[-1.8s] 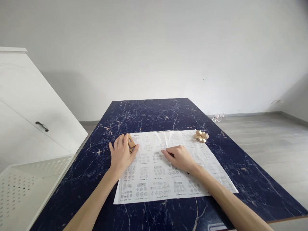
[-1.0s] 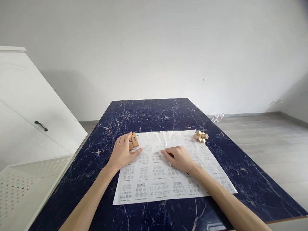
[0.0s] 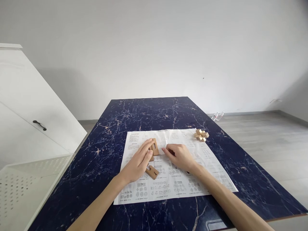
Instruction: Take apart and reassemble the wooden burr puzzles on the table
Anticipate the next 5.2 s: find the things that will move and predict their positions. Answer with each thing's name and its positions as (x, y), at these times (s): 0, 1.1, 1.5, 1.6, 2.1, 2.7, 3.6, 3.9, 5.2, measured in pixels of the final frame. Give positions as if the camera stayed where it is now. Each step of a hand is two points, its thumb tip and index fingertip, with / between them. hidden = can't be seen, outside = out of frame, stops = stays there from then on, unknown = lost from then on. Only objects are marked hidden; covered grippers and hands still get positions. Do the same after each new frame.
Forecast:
flat wooden puzzle piece with slot: (155, 147) (156, 148) (160, 151) (161, 150) (161, 149) (161, 147) (164, 137) (164, 137) (162, 140)
flat notched wooden puzzle piece: (151, 155) (149, 150) (149, 152) (149, 151) (149, 151) (147, 150) (156, 143) stops
flat notched wooden puzzle piece: (152, 172) (151, 171) (151, 168) (150, 158) stops
left hand: (151, 153)/(155, 140) (150, 154)/(147, 161) (147, 151)/(145, 156) (145, 149)/(145, 153) (148, 152)/(145, 159) (147, 146)/(142, 157) (151, 146)/(155, 147) (151, 147)/(154, 147) (152, 148)/(156, 150)
right hand: (163, 149)/(171, 157) (159, 158)/(156, 152) (161, 158)/(161, 154) (162, 158)/(162, 154) (163, 156)/(161, 149) (164, 151)/(164, 148) (168, 142)/(168, 151) (167, 144)/(167, 152) (166, 148)/(163, 146)

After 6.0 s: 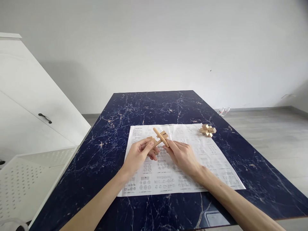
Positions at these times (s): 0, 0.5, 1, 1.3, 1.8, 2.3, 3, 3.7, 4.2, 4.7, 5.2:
flat wooden puzzle piece with slot: (161, 137) (158, 140) (157, 141) (157, 140) (145, 131) (142, 130) (148, 132) (159, 158) stops
flat notched wooden puzzle piece: (159, 139) (159, 138) (160, 138) (160, 137) (147, 128) (144, 128) (150, 131) (166, 162) (167, 163) (168, 160) (169, 160)
flat notched wooden puzzle piece: hidden hidden hidden hidden (152, 147) (157, 152) (162, 142) (169, 149) (164, 156) stops
left hand: (156, 141)/(160, 146) (157, 141)/(161, 146) (157, 141)/(158, 147) (158, 141)/(158, 145) (146, 133)/(148, 136) (143, 132)/(144, 135) (146, 134)/(148, 137) (161, 152)/(159, 158) (161, 152)/(159, 157) (159, 149)/(158, 155) (158, 148)/(157, 153)
right hand: (166, 146)/(166, 150) (163, 149)/(163, 151) (163, 149)/(162, 149) (163, 148)/(160, 146) (159, 156)/(154, 147) (158, 162)/(158, 155) (168, 140)/(169, 136) (172, 139)/(172, 137) (167, 143)/(167, 143) (166, 146)/(163, 150) (167, 149)/(167, 152)

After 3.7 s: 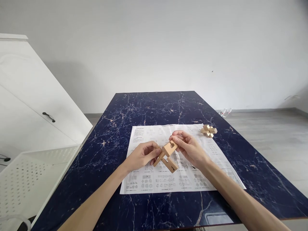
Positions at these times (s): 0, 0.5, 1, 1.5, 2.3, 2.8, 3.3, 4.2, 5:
flat wooden puzzle piece with slot: (160, 157) (160, 158) (160, 158) (161, 159) (174, 145) (225, 145) (223, 147) stops
flat notched wooden puzzle piece: (167, 161) (168, 161) (169, 159) (170, 159) (176, 146) (224, 146) (225, 149) stops
flat notched wooden puzzle piece: (170, 148) (165, 155) (163, 153) (163, 154) (174, 146) (223, 144) (220, 145) stops
left hand: (162, 150)/(160, 156) (162, 150)/(160, 156) (160, 148)/(159, 154) (160, 147)/(159, 152) (158, 143)/(160, 144) (161, 148)/(162, 150) (159, 147)/(160, 149) (150, 138)/(140, 148) (151, 138)/(140, 148)
right hand: (173, 138)/(173, 137) (168, 142)/(168, 142) (167, 145)/(164, 149) (168, 148)/(168, 151) (181, 137)/(183, 143) (233, 141)/(234, 145) (239, 145)/(242, 148) (173, 141)/(178, 148) (173, 140)/(177, 147)

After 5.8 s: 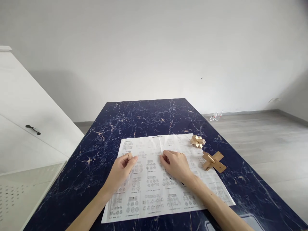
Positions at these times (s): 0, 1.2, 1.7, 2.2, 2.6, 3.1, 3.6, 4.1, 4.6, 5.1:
pale wooden six-piece burr puzzle: (198, 142) hidden hidden (191, 140) (179, 141) (155, 159) (149, 166) (148, 169) (146, 172) (146, 173)
left hand: (138, 157)/(126, 169) (143, 162)/(130, 170) (143, 162)/(130, 171) (143, 163)/(131, 171) (144, 164)/(132, 172) (152, 171)/(144, 157) (154, 178)/(151, 162) (152, 182)/(151, 166) (149, 174)/(148, 179) (150, 173)/(147, 181)
right hand: (163, 156)/(168, 163) (182, 144)/(184, 134) (182, 144)/(183, 134) (189, 144)/(183, 135) (181, 142)/(177, 139) (159, 157)/(160, 150) (153, 167)/(152, 159) (154, 169)/(155, 170) (152, 174)/(151, 171) (152, 172)/(150, 171)

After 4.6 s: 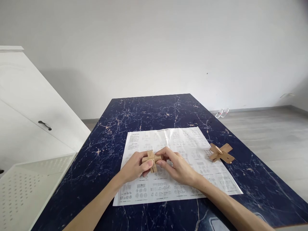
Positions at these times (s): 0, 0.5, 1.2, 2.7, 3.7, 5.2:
pale wooden six-piece burr puzzle: (152, 160) (152, 161) (153, 161) (153, 161) (155, 166) (155, 161)
left hand: (156, 161)/(155, 167) (156, 161)/(154, 169) (158, 173)/(155, 157) (161, 168)/(150, 161) (161, 174)/(156, 159) (164, 172)/(155, 156)
right hand: (158, 161)/(157, 159) (158, 160)/(157, 159) (159, 158)/(163, 165) (160, 157)/(159, 164) (158, 159)/(161, 170) (161, 159)/(156, 159)

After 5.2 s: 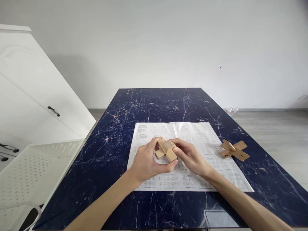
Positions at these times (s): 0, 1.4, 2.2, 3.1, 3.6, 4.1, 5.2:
pale wooden six-piece burr puzzle: (166, 150) (174, 152) (174, 156) (172, 153) (175, 158) (169, 156) (170, 155)
left hand: (175, 162)/(166, 145) (168, 158)/(165, 155) (168, 159)/(169, 157) (168, 159)/(163, 154) (170, 164)/(164, 163) (174, 179)/(171, 137) (177, 171)/(173, 142)
right hand: (173, 148)/(166, 149) (174, 154)/(179, 161) (174, 157)/(174, 161) (173, 156)/(176, 162) (174, 162)/(177, 168) (172, 158)/(174, 162) (172, 157)/(177, 163)

